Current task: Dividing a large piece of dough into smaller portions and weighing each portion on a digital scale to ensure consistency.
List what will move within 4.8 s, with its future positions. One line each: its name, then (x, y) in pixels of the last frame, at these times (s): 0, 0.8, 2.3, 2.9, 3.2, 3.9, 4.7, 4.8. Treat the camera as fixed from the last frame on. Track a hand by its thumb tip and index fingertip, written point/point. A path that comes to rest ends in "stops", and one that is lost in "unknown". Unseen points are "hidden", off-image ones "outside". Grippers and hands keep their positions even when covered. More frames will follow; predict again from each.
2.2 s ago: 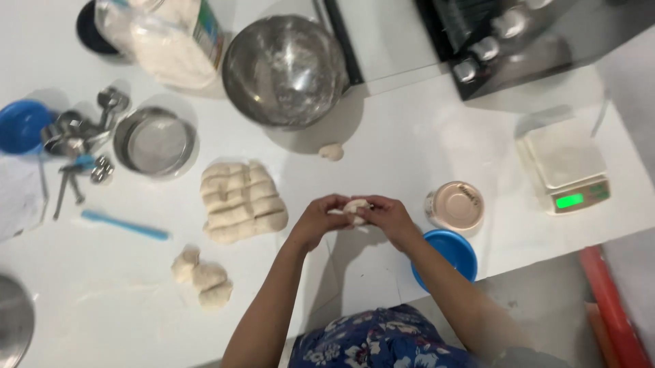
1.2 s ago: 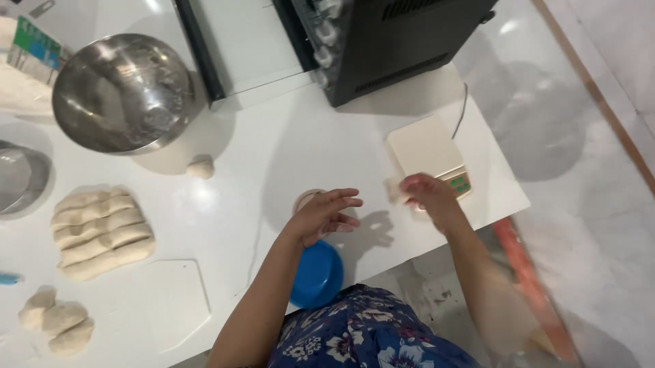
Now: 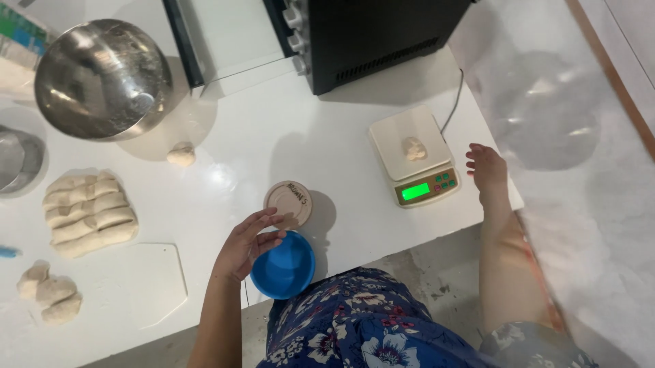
small dough piece: (413, 149) (292, 145) (222, 173) stops
small dough piece: (55, 290) (55, 290) (66, 252) (83, 258) (103, 255) (94, 250) (84, 243) (84, 243)
white plastic dough scraper: (148, 283) (148, 283) (138, 239) (80, 266) (99, 257) (171, 224) stops
left hand: (266, 217)/(274, 210) (167, 280)/(170, 273) (82, 251)/(88, 251) (116, 253)/(101, 247) (130, 258)/(118, 251) (128, 236)/(119, 235) (205, 217)/(201, 191) (179, 215)/(182, 198)
right hand: (477, 149)/(470, 148) (286, 158)/(285, 129) (160, 224)/(173, 214) (81, 248)/(93, 242) (86, 235)/(97, 226) (194, 211)/(199, 191) (225, 173)/(233, 165) (221, 169)/(231, 161)

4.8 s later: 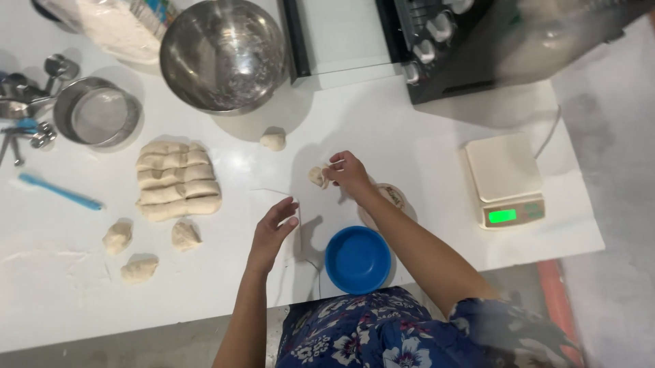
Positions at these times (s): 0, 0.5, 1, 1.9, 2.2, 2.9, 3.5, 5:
small dough piece: (318, 177) (322, 184) (483, 157) (525, 157) (542, 153) (542, 153) (511, 156) (258, 165)
small dough ball: (272, 139) (272, 139) (272, 139) (272, 139) (272, 139) (272, 139) (272, 139) (482, 150)
left hand: (298, 218)/(291, 199) (265, 231)/(260, 220) (271, 223)/(268, 212) (314, 222)/(308, 213) (313, 223)/(309, 215) (309, 222)/(306, 214) (276, 239)/(274, 232) (197, 255)/(201, 250)
right hand: (324, 172)/(331, 165) (323, 184)/(326, 171) (488, 151)/(490, 130) (535, 143)/(530, 128) (593, 124)/(583, 112) (563, 138)/(557, 129) (495, 162)/(502, 147) (478, 149)/(490, 140)

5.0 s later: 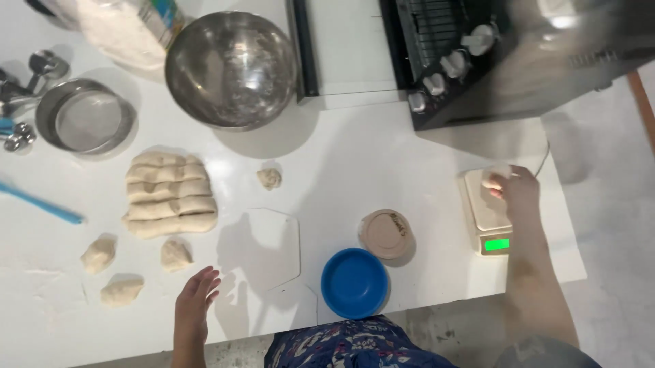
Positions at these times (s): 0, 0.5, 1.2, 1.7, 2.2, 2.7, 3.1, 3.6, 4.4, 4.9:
small dough ball: (495, 179) (519, 184) (518, 184) (518, 184) (518, 184) (518, 184) (518, 184) (518, 184) (518, 184) (535, 196)
small dough piece: (176, 255) (176, 255) (191, 267) (372, 280) (402, 295) (382, 241) (376, 259) (358, 264) (389, 259) (393, 278)
left hand: (208, 275)/(211, 269) (191, 260)/(164, 262) (200, 258)/(181, 265) (362, 260)/(359, 251) (403, 275)/(399, 278) (384, 224)/(378, 223) (374, 243)/(373, 236) (358, 249)/(354, 243) (401, 259)/(390, 239) (403, 268)/(395, 256)
right hand: (492, 178)/(503, 169) (555, 203)/(560, 194) (588, 178)/(582, 161) (395, 277)/(383, 248) (422, 289)/(418, 284) (481, 256)/(473, 248) (514, 200)/(506, 186) (546, 202)/(545, 184) (558, 209)/(562, 197) (511, 189)/(543, 174)

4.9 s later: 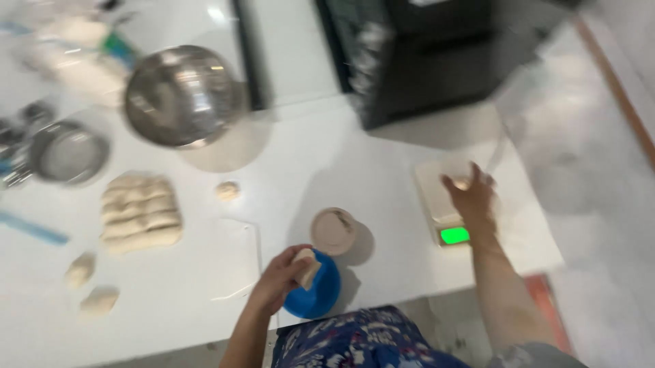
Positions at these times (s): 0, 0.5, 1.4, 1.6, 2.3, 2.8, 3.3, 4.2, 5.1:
small dough ball: (463, 184) (317, 161) (234, 178) stops
small dough piece: (306, 268) (259, 284) (339, 195) (428, 177) (429, 183) (429, 183) (437, 195) (368, 241) (437, 179)
left hand: (308, 255)/(311, 247) (256, 284)/(255, 276) (221, 240)/(225, 227) (212, 238)/(218, 227) (247, 228)/(251, 220) (269, 241)/(270, 231) (333, 242)/(335, 232) (382, 229)/(383, 237) (425, 173)/(429, 168)
right hand: (442, 179)/(475, 163) (317, 166)/(317, 145) (341, 189)/(342, 180) (428, 167)/(433, 163) (510, 203)/(511, 199) (433, 202)/(451, 175) (446, 198)/(450, 191) (434, 257)/(431, 253) (481, 250)/(482, 246)

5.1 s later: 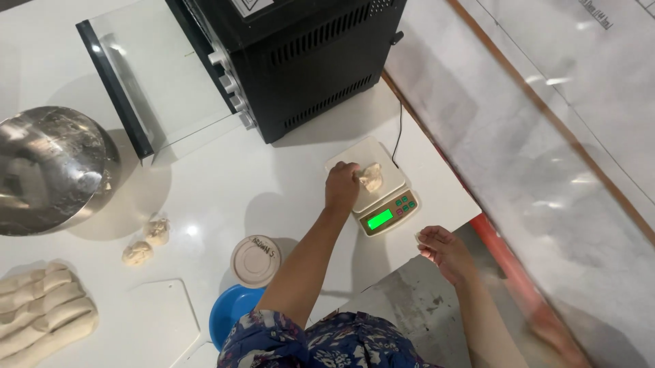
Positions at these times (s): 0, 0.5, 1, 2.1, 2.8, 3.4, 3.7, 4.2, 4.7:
small dough piece: (137, 254) (137, 254) (137, 254) (137, 254) (137, 254) (119, 247) (104, 248) (104, 248) (129, 245)
small dough piece: (369, 177) (371, 177) (372, 179) (390, 190) stops
left hand: (355, 174)/(358, 168) (364, 177)/(366, 174) (365, 172)/(360, 171) (338, 254)/(333, 241) (171, 248)/(152, 239) (150, 243)/(143, 238) (157, 252)/(156, 244) (153, 251)/(159, 249) (154, 240)/(157, 234)
right hand: (424, 237)/(424, 233) (435, 236)/(423, 237) (442, 238)/(431, 237) (343, 237)/(336, 227) (279, 224)/(271, 225) (194, 246)/(195, 236) (135, 253)/(127, 247) (159, 251)/(160, 247) (166, 217)/(171, 210)

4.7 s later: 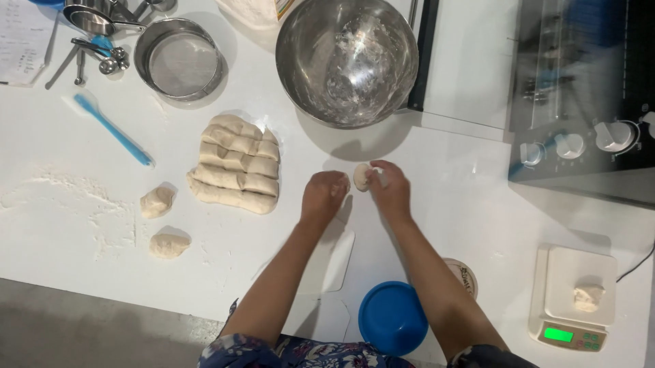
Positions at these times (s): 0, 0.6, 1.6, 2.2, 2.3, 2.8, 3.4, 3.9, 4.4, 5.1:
small dough piece: (340, 184) (339, 186) (316, 178) stops
small dough piece: (587, 297) (587, 297) (573, 262) (400, 172) (393, 164) (408, 169) stops
oblong dough piece: (169, 244) (169, 244) (169, 244) (180, 236) (182, 231) (147, 217) (392, 236) (521, 243) (517, 229) (532, 235)
left hand: (341, 183)/(340, 176) (335, 189)/(331, 163) (329, 239)/(319, 216) (191, 236)/(149, 223) (192, 234)/(166, 219) (156, 217)/(142, 220) (367, 263)/(372, 237) (396, 255)/(388, 243) (365, 248)/(364, 233) (338, 247)/(333, 235)
right hand: (371, 172)/(374, 167) (375, 179)/(376, 163) (552, 257)/(567, 250) (410, 175)/(411, 155) (405, 171)/(410, 149) (372, 185)/(370, 169) (393, 246)/(400, 218) (532, 266)/(561, 241) (573, 285)/(603, 268) (523, 242)/(541, 231)

